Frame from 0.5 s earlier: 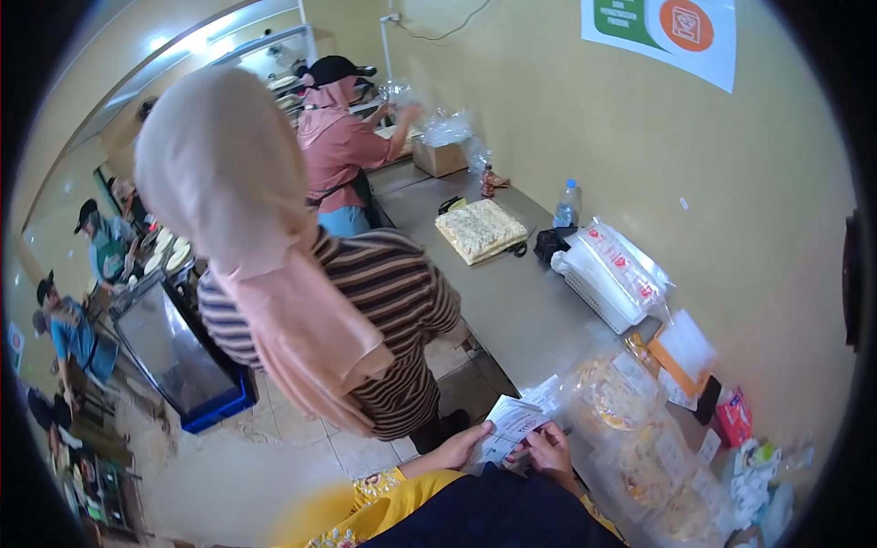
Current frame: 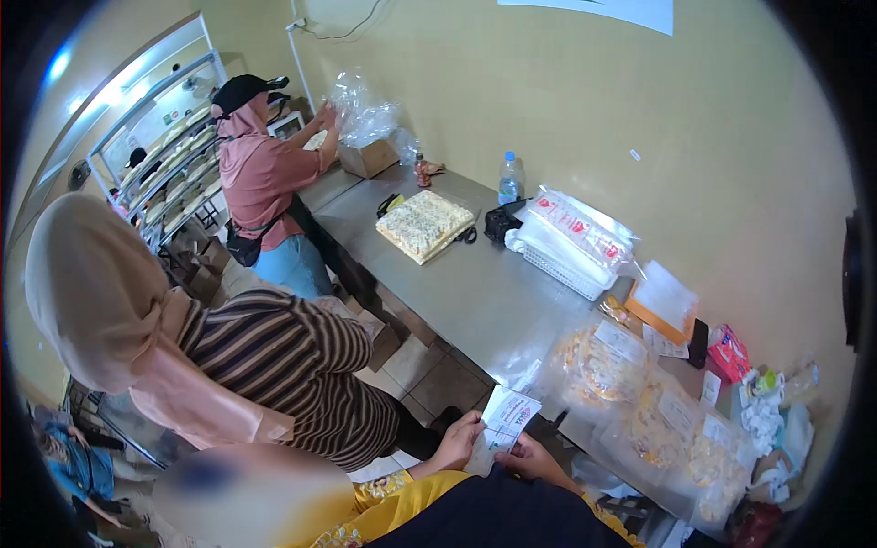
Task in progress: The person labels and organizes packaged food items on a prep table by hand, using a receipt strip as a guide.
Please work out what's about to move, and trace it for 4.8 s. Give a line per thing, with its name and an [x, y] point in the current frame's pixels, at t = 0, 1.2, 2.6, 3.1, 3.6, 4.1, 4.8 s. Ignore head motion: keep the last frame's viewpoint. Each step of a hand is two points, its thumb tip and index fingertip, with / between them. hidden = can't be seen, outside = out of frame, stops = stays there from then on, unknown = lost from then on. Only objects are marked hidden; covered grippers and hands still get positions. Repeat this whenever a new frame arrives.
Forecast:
small stack of white printed labels: [504, 422] [710, 389] stops
long white strip of sticker labels: hidden [748, 474] [748, 474] [748, 474] [764, 439] [796, 445] [793, 451]
left hand: [480, 424]/[491, 419] [597, 433]/[599, 427] unknown
right hand: [501, 453]/[496, 437] [739, 403]/[733, 404] unknown

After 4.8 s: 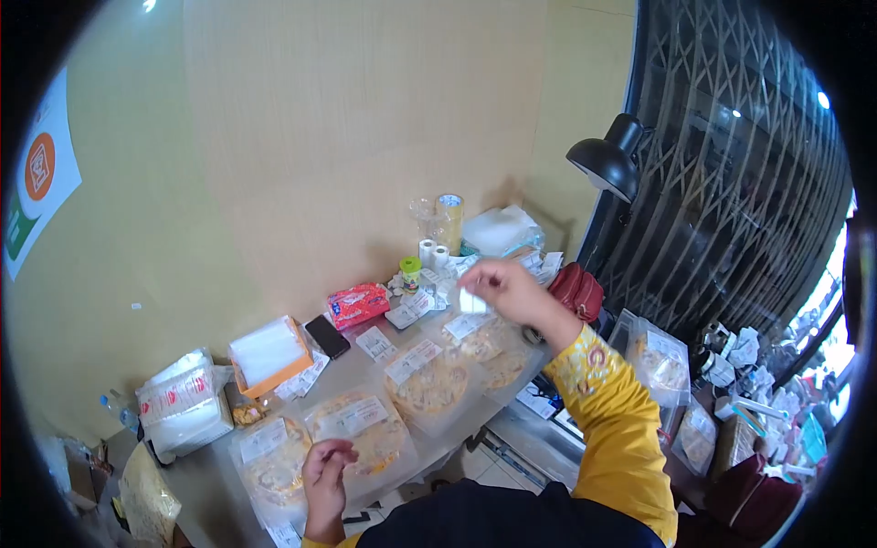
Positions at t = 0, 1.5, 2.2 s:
long white strip of sticker labels: [470, 299] [510, 218] [469, 188]
left hand: [340, 453]/[344, 443] [352, 125]/[345, 118] [166, 88]/[162, 78]
right hand: [471, 289]/[465, 286] [610, 285]/[609, 268] [590, 256]/[588, 240]

